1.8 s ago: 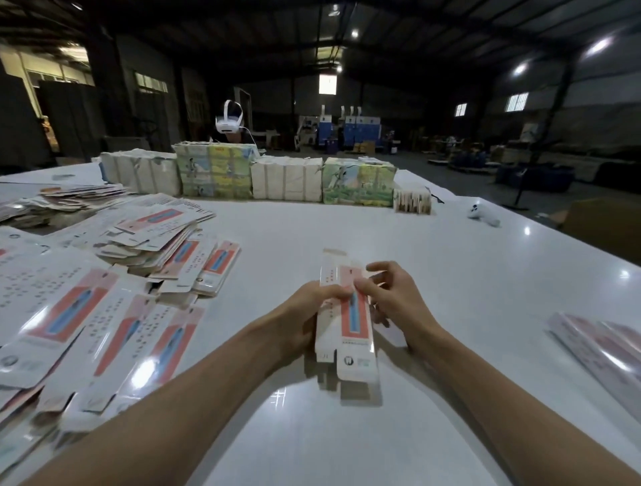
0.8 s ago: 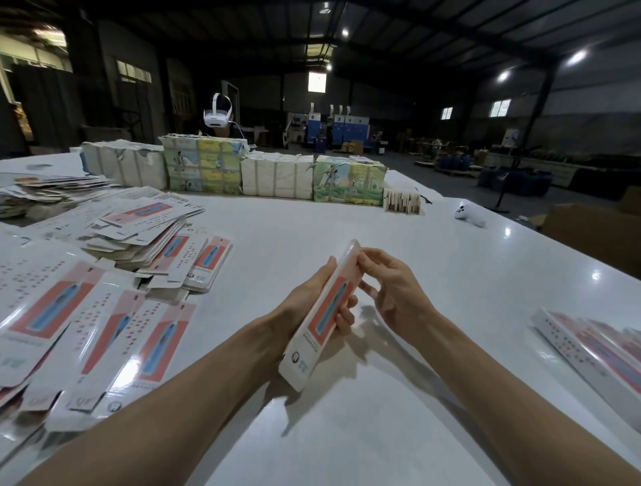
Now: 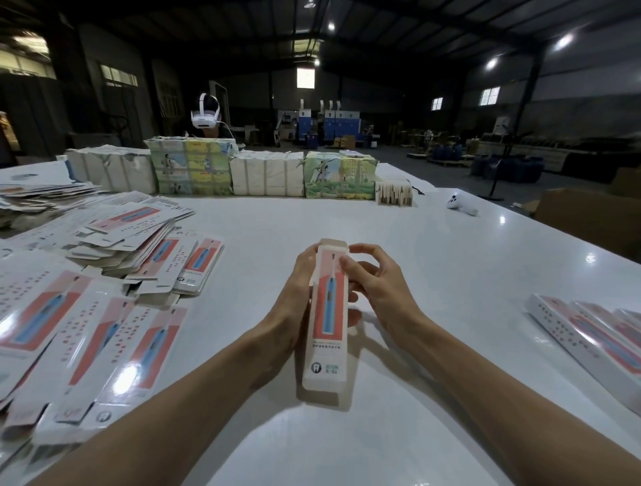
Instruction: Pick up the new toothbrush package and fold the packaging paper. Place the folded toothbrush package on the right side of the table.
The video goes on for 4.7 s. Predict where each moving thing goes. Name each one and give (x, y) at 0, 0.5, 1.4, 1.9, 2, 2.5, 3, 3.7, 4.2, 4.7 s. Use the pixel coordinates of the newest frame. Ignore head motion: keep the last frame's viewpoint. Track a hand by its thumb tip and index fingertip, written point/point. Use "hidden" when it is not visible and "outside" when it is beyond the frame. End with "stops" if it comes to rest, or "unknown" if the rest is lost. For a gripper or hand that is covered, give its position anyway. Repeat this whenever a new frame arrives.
white and red toothbrush package: (329, 313) (317, 319) (320, 330) (321, 332) (319, 332) (306, 328) (306, 322) (368, 283) (559, 334) (589, 349)
left hand: (325, 252)/(332, 252) (355, 298)/(326, 252) (362, 315)/(341, 261) (366, 315)/(344, 251) (364, 312)/(340, 251) (356, 302)/(328, 254) (344, 293)/(334, 286) (350, 276)/(362, 284) (362, 321)/(373, 325) (356, 322)/(372, 324)
right hand: (345, 255)/(348, 252) (342, 254)/(338, 258) (356, 258)/(351, 260) (358, 258)/(349, 261) (357, 258)/(346, 260) (341, 264)/(337, 257) (341, 264)/(339, 249) (377, 285)/(386, 257) (537, 339)/(554, 315) (432, 288)/(440, 279)

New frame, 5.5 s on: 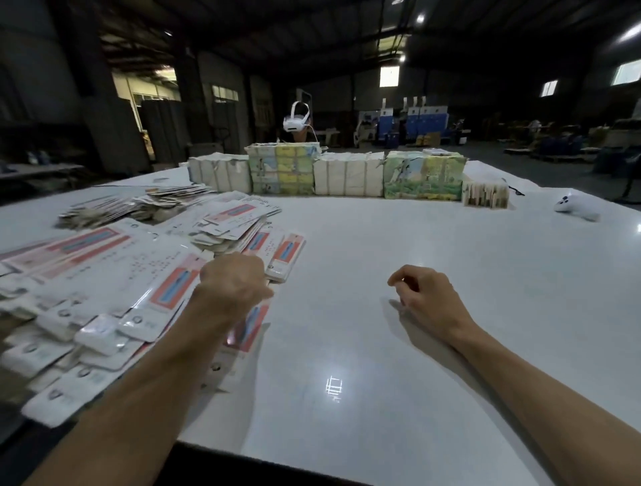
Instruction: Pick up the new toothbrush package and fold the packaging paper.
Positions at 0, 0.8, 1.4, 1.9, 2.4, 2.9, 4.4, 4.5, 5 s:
white and red toothbrush package: (243, 331) (239, 332) (393, 292) (403, 310) (396, 305) (395, 297) (403, 319) stops
left hand: (272, 289)/(249, 278) (266, 315)/(245, 317) (405, 245)/(420, 272) (388, 250)/(413, 273) (403, 249)/(428, 289) (385, 253)/(412, 272) (441, 302)/(414, 253) (440, 302)/(413, 253) (445, 305)/(414, 247)
right hand: (403, 284)/(390, 288) (403, 287)/(389, 290) (456, 247)/(444, 245) (417, 257)/(412, 250) (428, 248)/(416, 255) (411, 253)/(417, 247) (439, 241)/(423, 249) (436, 242)/(422, 250) (437, 251)/(425, 252)

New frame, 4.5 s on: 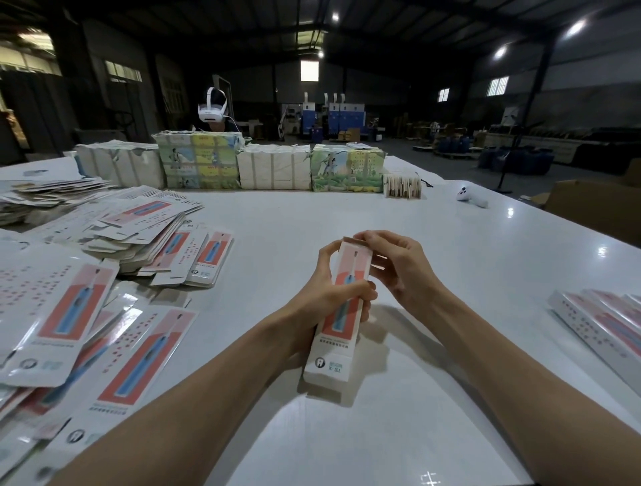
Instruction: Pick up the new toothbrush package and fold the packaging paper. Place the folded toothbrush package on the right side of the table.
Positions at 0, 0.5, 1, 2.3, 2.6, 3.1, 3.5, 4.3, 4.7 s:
white and red toothbrush package: (340, 313) (343, 315) (336, 304) (417, 283) (528, 315) (552, 324) (572, 332) stops
white and red toothbrush package: (62, 311) (62, 311) (62, 311) (62, 311) (62, 311) (62, 311) (62, 311) (58, 325) (68, 292)
left hand: (375, 292)/(347, 246) (379, 294)/(347, 239) (367, 279)/(337, 232) (361, 293)/(372, 300) (363, 306)/(375, 311) (363, 306)/(376, 309) (341, 288)/(350, 296) (109, 305)/(34, 290) (122, 273)/(93, 271)
right hand: (367, 233)/(355, 241) (368, 242)/(358, 244) (355, 243)/(349, 238) (417, 303)/(423, 272) (512, 325)/(531, 298) (509, 297)/(523, 278) (352, 261)/(353, 271) (349, 281)/(339, 286) (348, 279)/(336, 283)

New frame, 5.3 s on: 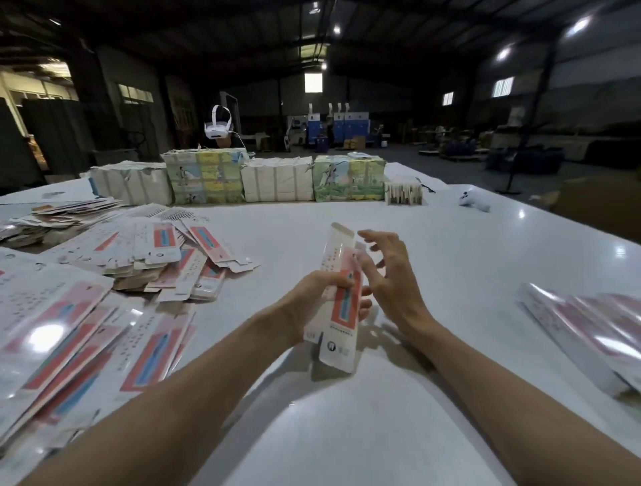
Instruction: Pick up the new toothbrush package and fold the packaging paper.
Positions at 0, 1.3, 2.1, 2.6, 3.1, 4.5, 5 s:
white and red toothbrush package: (339, 299) (318, 306) (339, 311) (328, 321) (328, 328) (329, 332) (322, 327)
right hand: (359, 250)/(359, 234) (337, 258)/(348, 246) (349, 259)/(347, 245) (354, 254)/(350, 261) (366, 265)/(352, 260) (366, 265)/(351, 262) (349, 266)/(344, 262)

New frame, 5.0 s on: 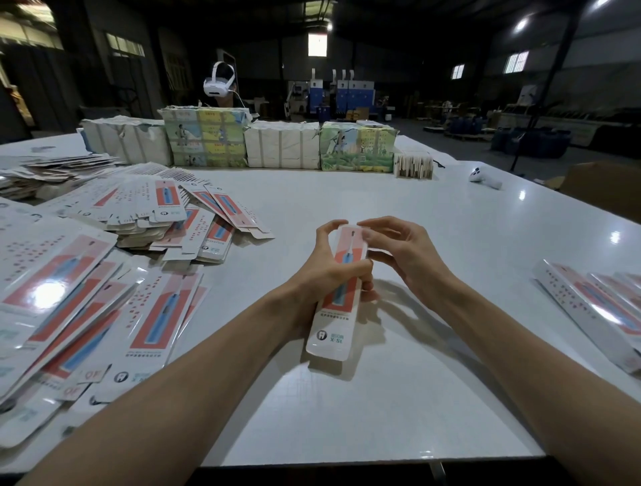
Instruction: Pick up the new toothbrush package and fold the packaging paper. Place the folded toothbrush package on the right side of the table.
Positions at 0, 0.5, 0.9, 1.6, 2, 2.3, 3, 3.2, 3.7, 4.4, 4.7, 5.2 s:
white and red toothbrush package: (340, 292) (352, 281) (359, 273) (495, 275) (579, 290) (581, 284) stops
white and red toothbrush package: (45, 279) (45, 279) (45, 279) (45, 279) (45, 279) (45, 279) (45, 279) (45, 279) (60, 267) (154, 246) (319, 268) (353, 290)
left hand: (373, 270)/(346, 225) (363, 251)/(352, 248) (354, 225)/(373, 241) (366, 280)/(378, 280) (367, 280)/(379, 280) (368, 280)/(380, 281) (354, 269)/(358, 276) (278, 255)/(275, 263) (99, 273)/(26, 246) (185, 210)/(167, 219) (332, 247)/(329, 256) (344, 232)/(358, 260)
right hand: (366, 232)/(360, 229) (370, 226)/(367, 213) (342, 248)/(359, 245) (482, 287)/(494, 269) (562, 300)/(579, 282) (465, 249)/(471, 244) (373, 248)/(366, 246) (372, 250)/(362, 249) (373, 252)/(360, 254) (368, 253)/(355, 259) (371, 236)/(358, 233) (364, 232)/(355, 232)

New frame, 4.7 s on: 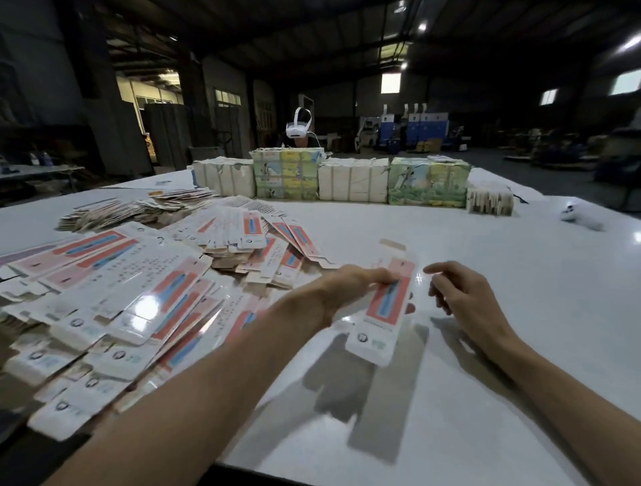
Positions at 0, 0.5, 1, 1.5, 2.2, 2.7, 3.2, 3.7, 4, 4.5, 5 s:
white and red toothbrush package: (383, 304) (416, 330) (413, 326) (402, 313) (405, 327) (404, 335) (404, 337) (406, 337) (402, 335) (399, 329) (410, 325)
left hand: (397, 285)/(393, 293) (409, 270)/(423, 300) (423, 265)/(443, 305) (399, 264)/(424, 292) (443, 306)/(408, 260) (448, 322)/(427, 274) (447, 322)/(424, 267) (449, 324)/(429, 257) (444, 317)/(420, 256) (437, 308)/(409, 261) (429, 287)/(420, 289)
right hand: (438, 277)/(425, 273) (430, 272)/(421, 271) (444, 261)/(427, 269) (429, 266)/(431, 256) (429, 274)/(423, 272) (446, 269)/(434, 267) (445, 266)/(431, 264) (449, 269)/(433, 263) (441, 271)/(427, 262) (430, 273)/(422, 264) (431, 273)/(428, 255)

